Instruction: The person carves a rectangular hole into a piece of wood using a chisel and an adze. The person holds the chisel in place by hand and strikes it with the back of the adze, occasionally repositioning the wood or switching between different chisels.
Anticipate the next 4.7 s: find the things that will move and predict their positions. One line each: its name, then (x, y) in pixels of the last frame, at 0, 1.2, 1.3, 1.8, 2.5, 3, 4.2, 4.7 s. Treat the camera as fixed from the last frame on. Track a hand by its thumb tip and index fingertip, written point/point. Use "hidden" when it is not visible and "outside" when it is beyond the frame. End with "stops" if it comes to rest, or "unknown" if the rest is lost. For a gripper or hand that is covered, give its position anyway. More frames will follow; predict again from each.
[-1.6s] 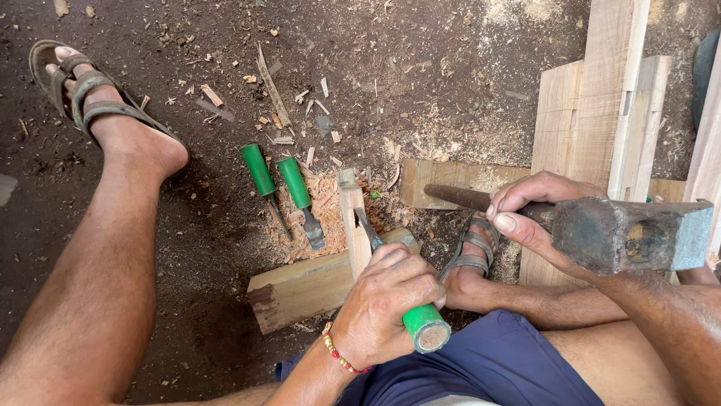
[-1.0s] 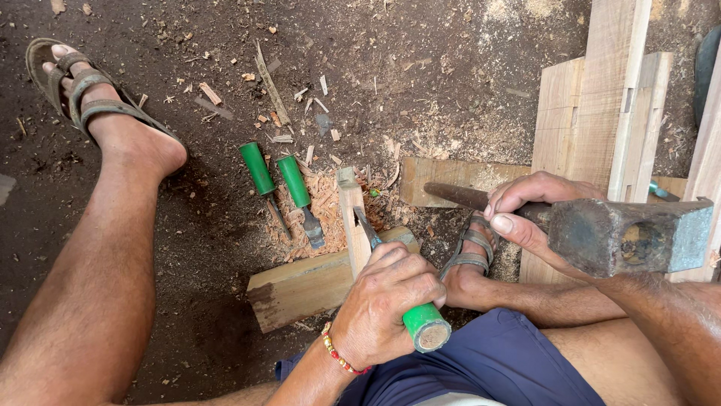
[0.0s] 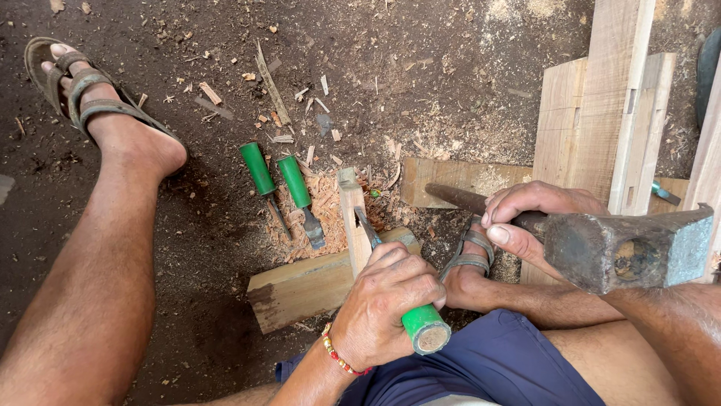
green-handled narrow chisel: (403, 290) (400, 292) (399, 291) (401, 280) (388, 231) (380, 238) (375, 223) (373, 224)
iron adze with dark handle: (586, 242) (566, 263) (564, 274) (524, 347) (608, 300) (612, 305) outside (679, 362)
left hand: (440, 325)/(435, 304) (442, 336)/(431, 311) (439, 337)/(431, 310) (448, 328)/(437, 300) (398, 261)/(410, 241) (391, 262)/(405, 247) (385, 247)/(400, 232) (388, 247)/(398, 233)
right hand: (494, 232)/(497, 221) (474, 244)/(474, 228) (473, 248)/(484, 238) (519, 334)/(491, 291) (527, 324)/(537, 302) (510, 316)/(567, 292) (584, 307)/(603, 307) (506, 267)/(511, 262)

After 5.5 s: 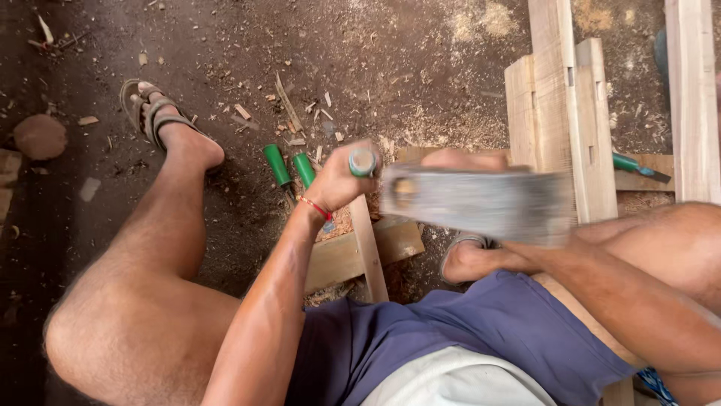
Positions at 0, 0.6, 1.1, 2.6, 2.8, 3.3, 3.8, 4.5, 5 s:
green-handled narrow chisel: (358, 166) (345, 189) (384, 216) (385, 214) (384, 212) (384, 214) (381, 214) (382, 215) (378, 211)
iron adze with dark handle: (451, 197) (507, 154) (509, 130) (508, 136) (503, 136) (487, 181) (479, 191) (470, 234) (453, 229)
left hand: (380, 180)/(378, 167) (367, 194)/(359, 183) (410, 239)/(407, 218) (408, 233)/(404, 217) (405, 233)/(404, 213) (407, 234)/(406, 215) (402, 238)/(400, 217) (409, 233)/(403, 215) (399, 230)/(402, 209)
right hand: (417, 185)/(415, 167) (450, 154)/(459, 143) (459, 140)/(467, 131) (452, 145)/(460, 135) (448, 145)/(455, 136) (440, 186)/(443, 168) (437, 200)/(437, 181) (459, 238)/(449, 221) (434, 215)/(437, 200)

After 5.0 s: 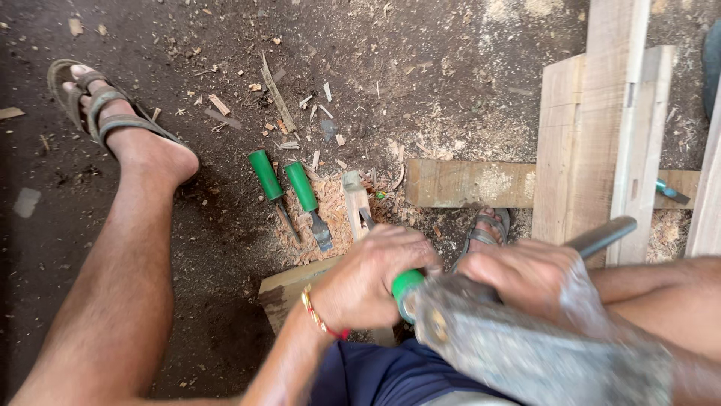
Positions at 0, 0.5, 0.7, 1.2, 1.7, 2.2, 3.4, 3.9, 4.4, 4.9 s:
green-handled narrow chisel: (395, 271) (377, 223) (378, 225) (375, 244) (363, 220) (376, 215) (330, 233) (298, 224) (305, 239) (319, 230)
iron adze with dark handle: (496, 321) (525, 263) (512, 270) (508, 262) (521, 311) (551, 272) (624, 206) (597, 178) (592, 160) (591, 161)
left hand: (422, 299)/(430, 278) (392, 251)/(412, 227) (392, 253)/(410, 233) (391, 265)/(413, 234) (384, 247)/(397, 229) (390, 239)/(394, 223) (377, 231)/(358, 224) (331, 231)/(323, 217) (338, 244)/(326, 229) (346, 241)/(339, 225)
right hand: (470, 290)/(478, 273) (456, 268)/(460, 255) (469, 276)/(470, 264) (454, 262)/(452, 251) (470, 302)/(484, 307) (494, 255)/(515, 242) (536, 189)/(552, 171) (512, 171)/(524, 157) (507, 156)/(518, 142) (503, 158)/(515, 142)

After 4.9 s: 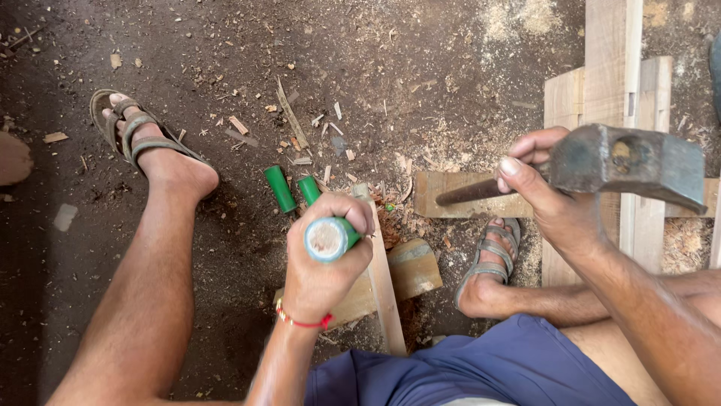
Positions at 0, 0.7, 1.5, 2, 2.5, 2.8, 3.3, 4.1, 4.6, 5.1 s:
green-handled narrow chisel: (341, 235) (344, 221) (399, 240) (391, 244) (374, 225) (377, 231) (356, 222) (318, 240) (317, 242) (323, 248)
iron adze with dark handle: (591, 164) (591, 181) (608, 210) (530, 336) (484, 276) (515, 311) (564, 246) (600, 192) (575, 189) (563, 192)
left hand: (365, 245)/(359, 229) (368, 238)/(360, 222) (408, 260)/(420, 242) (418, 265)/(414, 240) (415, 240)/(404, 223) (415, 252)/(413, 228) (398, 196)/(373, 192) (326, 250)/(300, 231) (326, 256)/(301, 238) (341, 256)/(318, 247)
right hand: (509, 166)/(519, 151) (505, 188)/(512, 174) (507, 231)/(518, 219) (472, 321)/(490, 314) (436, 284)/(454, 249) (457, 326)/(460, 292) (472, 231)/(494, 234) (520, 187)/(545, 185) (499, 191)/(522, 187) (485, 199)/(499, 193)

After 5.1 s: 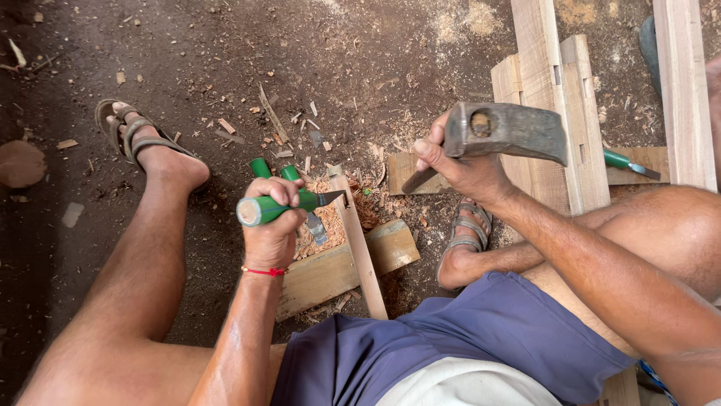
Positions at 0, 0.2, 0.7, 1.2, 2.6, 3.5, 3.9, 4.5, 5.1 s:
green-handled narrow chisel: (288, 203) (294, 207) hidden hidden (333, 181) (427, 167) (430, 171) (430, 166) (412, 169)
iron adze with dark handle: (479, 133) (440, 121) (323, 210) (413, 239) (497, 204) (557, 152) (556, 153) (515, 139) (484, 163)
left hand: (306, 213)/(283, 200) (317, 217)/(295, 203) (338, 210)/(323, 183) (358, 201)/(351, 187) (373, 174)/(352, 178) (440, 186)/(450, 152) (439, 189)/(452, 151) (434, 182)/(448, 153) (418, 186)/(444, 149)
right hand: (419, 148)/(431, 143) (381, 171)/(385, 146) (339, 189)/(336, 177) (374, 231)/(400, 220) (436, 245)/(439, 209) (491, 149)/(511, 148) (485, 150)/(504, 150) (480, 162)/(488, 140) (456, 175)/(464, 170)

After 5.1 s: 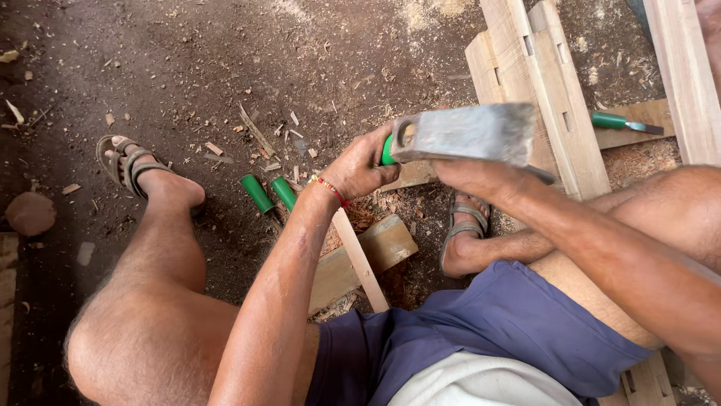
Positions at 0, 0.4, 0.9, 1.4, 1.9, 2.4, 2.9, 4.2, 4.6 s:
green-handled narrow chisel: (384, 156) (373, 173) (350, 183) (340, 190) (326, 189) (312, 189) (286, 161) (266, 131) (266, 131)
iron adze with dark handle: (456, 138) (451, 151) (422, 165) (421, 182) (379, 188) (381, 184) (453, 148) (496, 87) (499, 73)
green-handled wide chisel: (290, 200) (290, 200) (290, 200) (290, 200) (290, 200) (290, 200) hidden (290, 166) (313, 170)
left hand: (392, 172)/(412, 130) (383, 192)/(400, 144) (366, 201)/(379, 171) (353, 211)/(361, 183) (359, 214)/(353, 183) (347, 196)/(344, 173) (302, 133)/(289, 136) (295, 146)/(285, 136) (345, 184)/(346, 150)
right hand: (431, 154)/(438, 148) (417, 167)/(415, 152) (402, 174)/(393, 154) (389, 178)/(390, 161) (346, 208)/(358, 192) (340, 202)/(359, 176) (383, 161)/(404, 158) (433, 102)/(446, 88) (436, 93)/(449, 81)

